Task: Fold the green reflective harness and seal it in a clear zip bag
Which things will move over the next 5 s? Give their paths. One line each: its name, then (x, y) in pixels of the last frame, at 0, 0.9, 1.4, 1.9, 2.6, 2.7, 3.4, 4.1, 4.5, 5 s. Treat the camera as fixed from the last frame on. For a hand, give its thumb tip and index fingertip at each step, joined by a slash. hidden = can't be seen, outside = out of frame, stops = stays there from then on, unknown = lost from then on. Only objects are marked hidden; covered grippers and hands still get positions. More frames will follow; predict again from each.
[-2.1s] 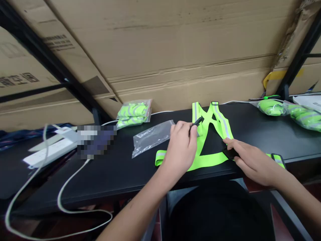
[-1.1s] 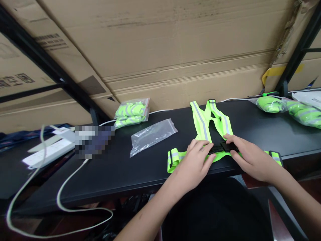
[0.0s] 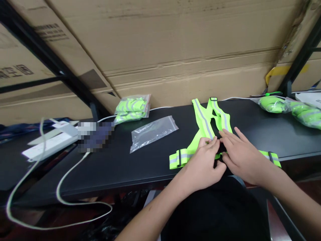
left hand: (220, 160)/(227, 145) (179, 166)/(181, 151) (168, 160)/(166, 153) unknown
right hand: (223, 152)/(218, 140) (210, 175)/(204, 148) (210, 171)/(204, 148) (209, 168)/(204, 148) (209, 169)/(212, 155) (209, 170)/(212, 155) (209, 174)/(203, 147) (215, 157)/(204, 147) (215, 157)/(204, 147) (214, 159)/(205, 145)

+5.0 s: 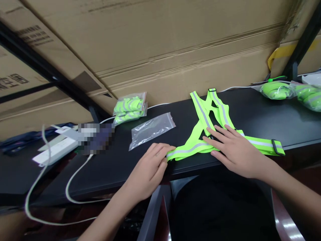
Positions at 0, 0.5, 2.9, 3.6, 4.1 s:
left hand: (169, 158)/(178, 151) (187, 163)/(190, 143) (236, 150)/(240, 142) (217, 154)/(218, 148) (198, 160)/(195, 144)
right hand: (213, 152)/(204, 138) (273, 154)/(269, 132) unknown

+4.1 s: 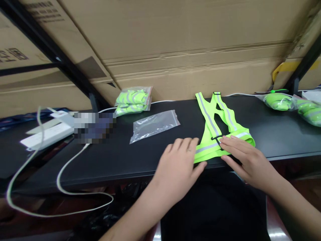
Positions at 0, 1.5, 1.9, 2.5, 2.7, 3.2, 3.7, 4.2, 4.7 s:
green reflective harness: (220, 131) (227, 123) (223, 126) (219, 138) (218, 136) (216, 129) (215, 129) (217, 131) (215, 132)
left hand: (202, 161)/(199, 145) (253, 139)/(247, 139) (238, 149)/(239, 145) (212, 171)/(221, 161) (212, 168)/(220, 159) (212, 134)/(210, 140) (218, 158)/(213, 142) (212, 142)/(210, 141) (208, 134)/(208, 139)
right hand: (224, 156)/(219, 146) (230, 161)/(227, 152) (247, 151)/(240, 140) (244, 167)/(237, 159) (244, 165)/(236, 159) (227, 135)/(229, 140) (233, 154)/(230, 143) (230, 139)/(242, 143) (227, 140)/(227, 138)

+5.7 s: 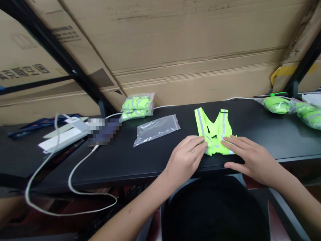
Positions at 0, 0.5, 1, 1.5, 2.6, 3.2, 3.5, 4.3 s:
green reflective harness: (215, 136) (214, 138) (212, 143) (213, 134) (214, 132) (212, 135) (212, 147) (222, 163)
clear zip bag: (156, 129) (156, 129) (156, 129) (156, 129) (156, 129) (156, 129) (156, 129) (171, 145)
left hand: (204, 149)/(209, 145) (210, 168)/(210, 150) (205, 157)/(207, 149) (203, 130)/(203, 127) (203, 123)/(200, 131) (200, 124)/(201, 126) (183, 137)/(181, 121) (188, 168)/(194, 128)
right hand: (226, 163)/(221, 143) (224, 170)/(220, 147) (224, 157)/(221, 149) (214, 130)/(214, 127) (212, 125)/(222, 129) (200, 145)/(195, 124) (208, 173)/(200, 142) (225, 162)/(211, 154)

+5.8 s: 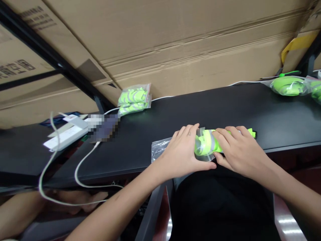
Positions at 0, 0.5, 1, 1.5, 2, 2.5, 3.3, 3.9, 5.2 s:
green reflective harness: (218, 143) (220, 142) (218, 143) (217, 145) (216, 145) (211, 142) (192, 110) (187, 113) (192, 113)
clear zip bag: (182, 150) (184, 147) (184, 149) (188, 147) (187, 147) (186, 144) (188, 116) (177, 109) (185, 108)
left hand: (216, 165)/(204, 126) (215, 163)/(208, 126) (218, 168)/(207, 127) (221, 163)/(214, 127) (220, 165)/(208, 133) (209, 166)/(209, 130) (201, 109)/(199, 97) (193, 99)/(192, 90) (173, 81)/(175, 76)
right hand: (215, 150)/(214, 136) (212, 149)/(208, 135) (224, 154)/(210, 141) (217, 156)/(211, 141) (223, 157)/(213, 141) (213, 151)/(213, 142) (196, 98)/(193, 91) (190, 97)/(185, 99) (204, 84)/(207, 81)

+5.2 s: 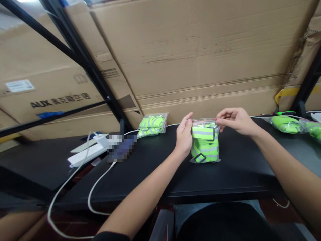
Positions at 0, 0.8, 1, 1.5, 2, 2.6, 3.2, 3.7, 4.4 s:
green reflective harness: (205, 143) (212, 142) (211, 143) (212, 145) (212, 145) (213, 144) (212, 146) (208, 149) (209, 150)
clear zip bag: (205, 141) (212, 140) (211, 141) (211, 143) (212, 143) (212, 142) (211, 144) (207, 146) (208, 147)
left hand: (192, 118)/(193, 113) (200, 123)/(201, 122) (199, 122)/(201, 122) (200, 123)/(202, 123) (200, 124)/(201, 124) (197, 124)/(197, 126) (208, 129)/(207, 125) (204, 127)/(204, 127) (206, 128)/(207, 127)
right hand: (216, 122)/(217, 119) (218, 119)/(222, 122) (219, 119)/(223, 123) (216, 122)/(219, 124) (216, 121)/(218, 124) (217, 121)/(219, 123) (216, 123)/(217, 125) (216, 124)/(220, 128) (213, 126)/(216, 129)

